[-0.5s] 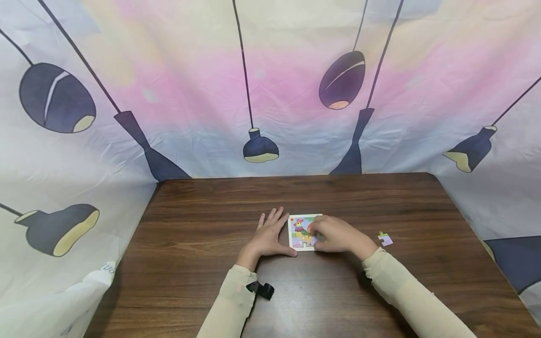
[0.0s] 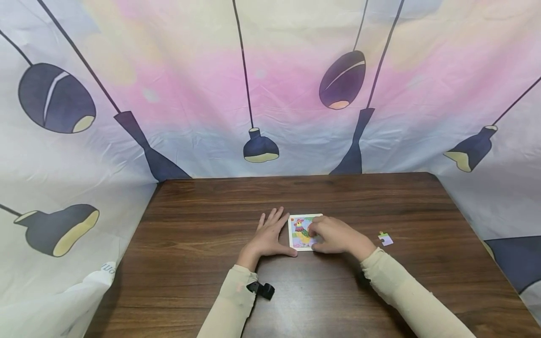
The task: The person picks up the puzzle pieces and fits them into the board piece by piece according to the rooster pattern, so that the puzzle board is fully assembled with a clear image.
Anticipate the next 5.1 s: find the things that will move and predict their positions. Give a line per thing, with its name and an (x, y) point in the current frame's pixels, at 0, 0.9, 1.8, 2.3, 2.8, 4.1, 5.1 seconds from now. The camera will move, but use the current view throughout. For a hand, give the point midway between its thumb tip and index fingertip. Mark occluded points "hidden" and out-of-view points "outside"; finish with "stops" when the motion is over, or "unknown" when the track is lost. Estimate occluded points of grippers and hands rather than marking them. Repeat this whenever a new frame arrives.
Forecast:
purple and green corner puzzle piece: (385, 239) hidden (385, 239) (385, 239) (384, 238) (369, 232) (342, 230)
right hand: (307, 244) (344, 229) (382, 239) (382, 240) (381, 240) (367, 233) (341, 233)

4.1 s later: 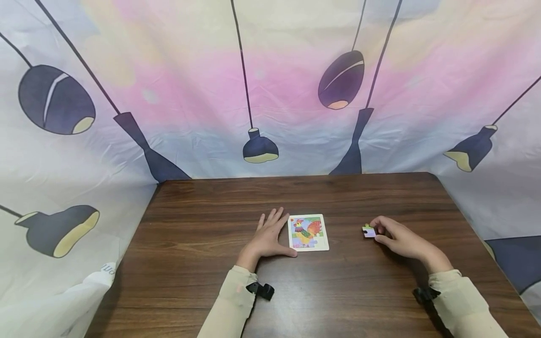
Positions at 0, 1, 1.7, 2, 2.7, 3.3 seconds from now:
purple and green corner puzzle piece: (369, 232) (342, 230) (326, 236) (322, 239) stops
right hand: (367, 233) (340, 233) (324, 238) (319, 240) (317, 243) (314, 243)

